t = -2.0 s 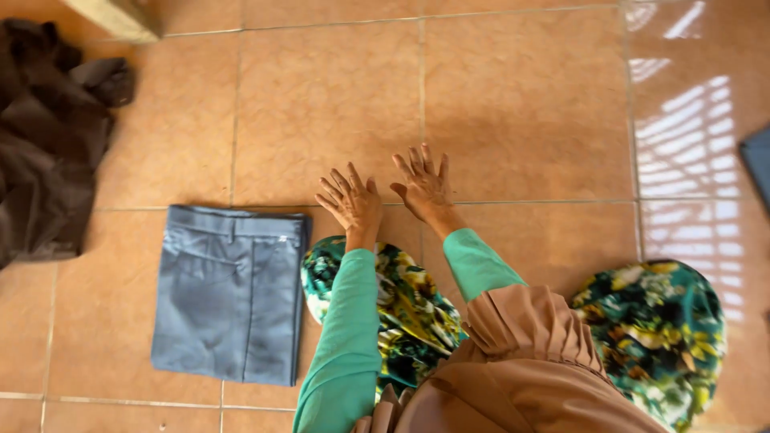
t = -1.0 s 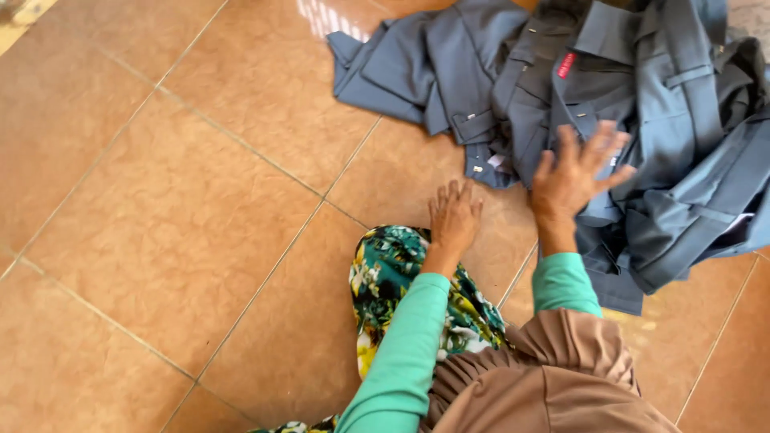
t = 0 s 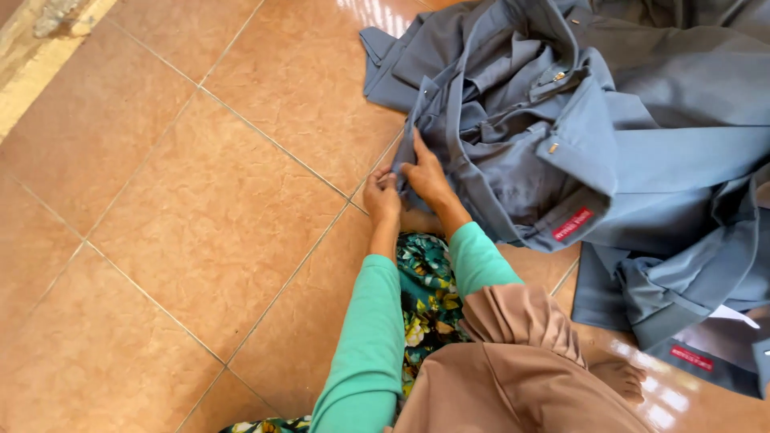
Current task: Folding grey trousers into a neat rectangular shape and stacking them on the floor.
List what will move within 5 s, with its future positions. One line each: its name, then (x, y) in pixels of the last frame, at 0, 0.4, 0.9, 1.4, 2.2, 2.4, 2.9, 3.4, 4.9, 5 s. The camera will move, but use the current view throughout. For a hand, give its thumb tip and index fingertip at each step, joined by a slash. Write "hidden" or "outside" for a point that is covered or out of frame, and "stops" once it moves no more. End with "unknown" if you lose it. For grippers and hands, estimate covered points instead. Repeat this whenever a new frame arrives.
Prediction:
grey trousers: (577, 162) (570, 160) (499, 154) (455, 184) (430, 195) (436, 193) (393, 167) (72, 242) (167, 370) (169, 372)
left hand: (394, 173)/(389, 166) (492, 230)/(533, 190) (301, 190)/(295, 180) (257, 218)/(253, 206) (297, 176)/(304, 125) (299, 168)/(297, 152) (206, 174)/(212, 160) outside outside (159, 431)/(190, 431)
right hand: (403, 166)/(410, 125) (536, 35)/(527, 14) (505, 56)/(515, 58) (376, 112)/(379, 96) (339, 180)/(342, 170) (349, 187)/(354, 169) (459, 138)/(479, 125) (241, 157)/(234, 154) (289, 324)/(296, 326) (269, 336)/(277, 336)

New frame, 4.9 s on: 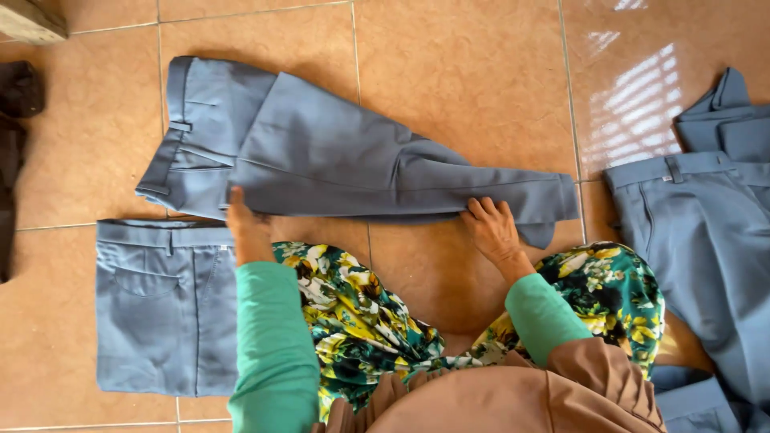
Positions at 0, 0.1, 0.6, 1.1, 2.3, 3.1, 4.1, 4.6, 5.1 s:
grey trousers: (343, 154) (344, 157) (340, 146) (382, 96) (371, 165) (375, 159) (380, 156) (465, 174) (410, 165)
left hand: (235, 184)/(243, 194) (270, 189)/(272, 210) (279, 156)/(290, 162) (198, 92)/(202, 116) (371, 109)/(370, 101) (366, 100)/(361, 87) (408, 185)/(396, 161) (534, 233)/(532, 210) (405, 205)/(404, 201)
right hand: (468, 213)/(468, 219) (463, 207)/(465, 212) (486, 233)/(473, 200) (651, 83)/(614, 82) (541, 157)/(548, 140) (552, 140)/(561, 132) (531, 196)/(549, 181) (691, 168)/(719, 117) (434, 185)/(448, 154)

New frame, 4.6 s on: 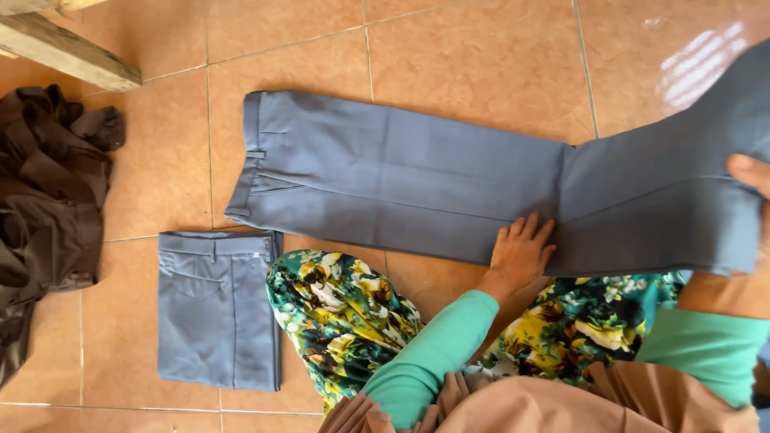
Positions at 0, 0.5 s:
grey trousers: (469, 186) (420, 179)
left hand: (551, 245)/(549, 221) (419, 218)/(420, 214)
right hand: (701, 174)/(733, 116) (439, 199)/(454, 168)

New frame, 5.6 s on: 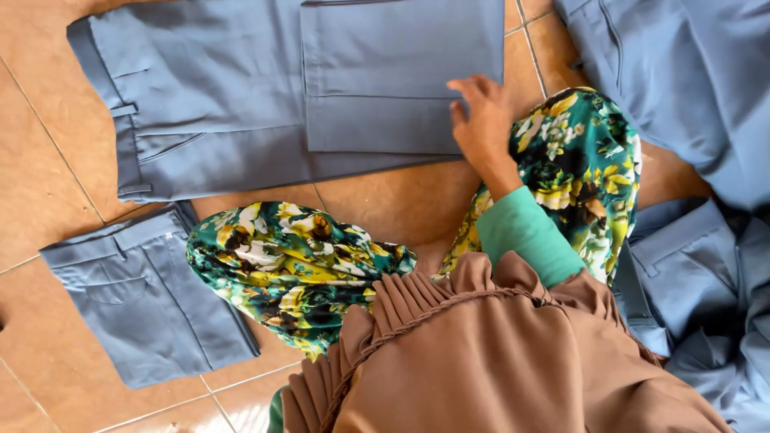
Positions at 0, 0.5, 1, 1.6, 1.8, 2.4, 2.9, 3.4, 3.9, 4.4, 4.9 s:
grey trousers: (307, 90) (307, 89) (384, 66) (444, 51) (454, 53) (383, 90) stops
right hand: (457, 102)/(451, 84) (471, 82)/(474, 59) (555, 39)/outside outside outside (384, 113)/(375, 93) (338, 95)/(337, 64) (364, 55)/(368, 17) outside (440, 81)/(450, 45) (410, 175)/(421, 113)

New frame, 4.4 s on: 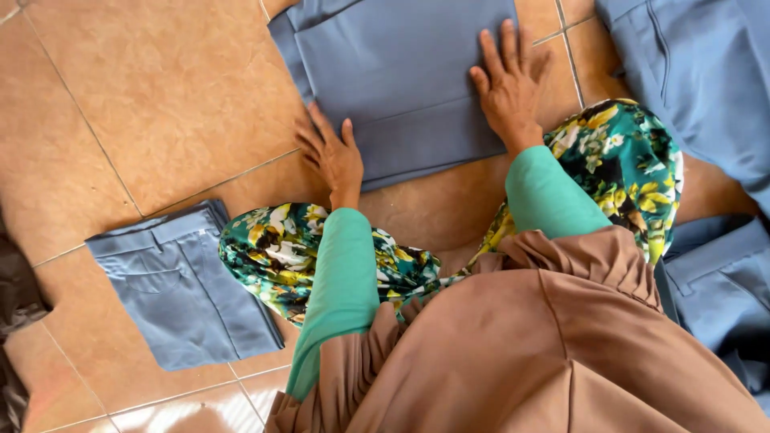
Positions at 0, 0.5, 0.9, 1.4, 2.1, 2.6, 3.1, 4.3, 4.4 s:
grey trousers: (403, 84) (408, 79) (327, 132) (357, 103) (374, 98) (374, 98) (374, 98) (142, 192) (82, 265)
left hand: (344, 120)/(309, 106) (356, 149)/(348, 152) (264, 175)/(277, 167) (378, 105)/(349, 91) (415, 112)/(391, 80) (323, 100)/(285, 80) (350, 74)/(324, 46) (73, 200)/(43, 200) (24, 286)/(10, 293)
right hand: (472, 68)/(485, 31) (437, 161)/(451, 99) (430, 181)/(401, 148) (431, 170)/(443, 137) (425, 96)/(434, 59) (423, 94)/(432, 57) (402, 67)/(410, 29) (192, 175)/(195, 136) (154, 247)/(157, 208)

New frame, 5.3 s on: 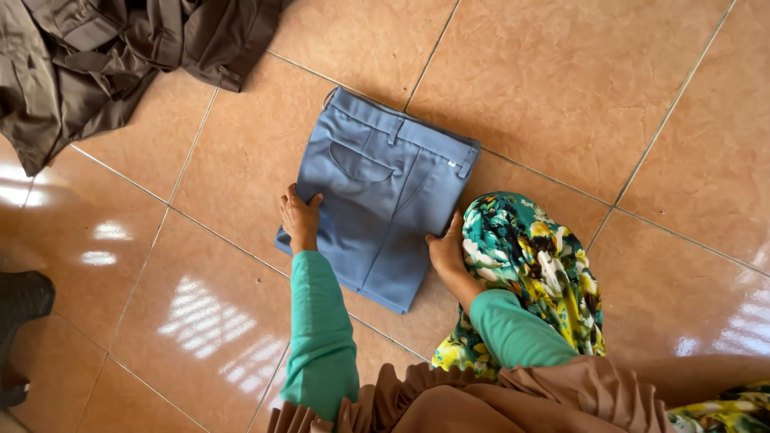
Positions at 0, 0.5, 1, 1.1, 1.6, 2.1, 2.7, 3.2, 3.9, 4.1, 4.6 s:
left hand: (321, 195)/(295, 185) (430, 145)/(416, 118) (437, 148)/(425, 124) (445, 140)/(431, 116) (584, 166)/(577, 138) outside outside outside outside outside outside/(752, 161)
right hand: (428, 233)/(460, 204) (440, 163)/(441, 126) (442, 164)/(442, 129) (451, 161)/(455, 124) (589, 186)/(619, 163) outside outside outside outside outside outside

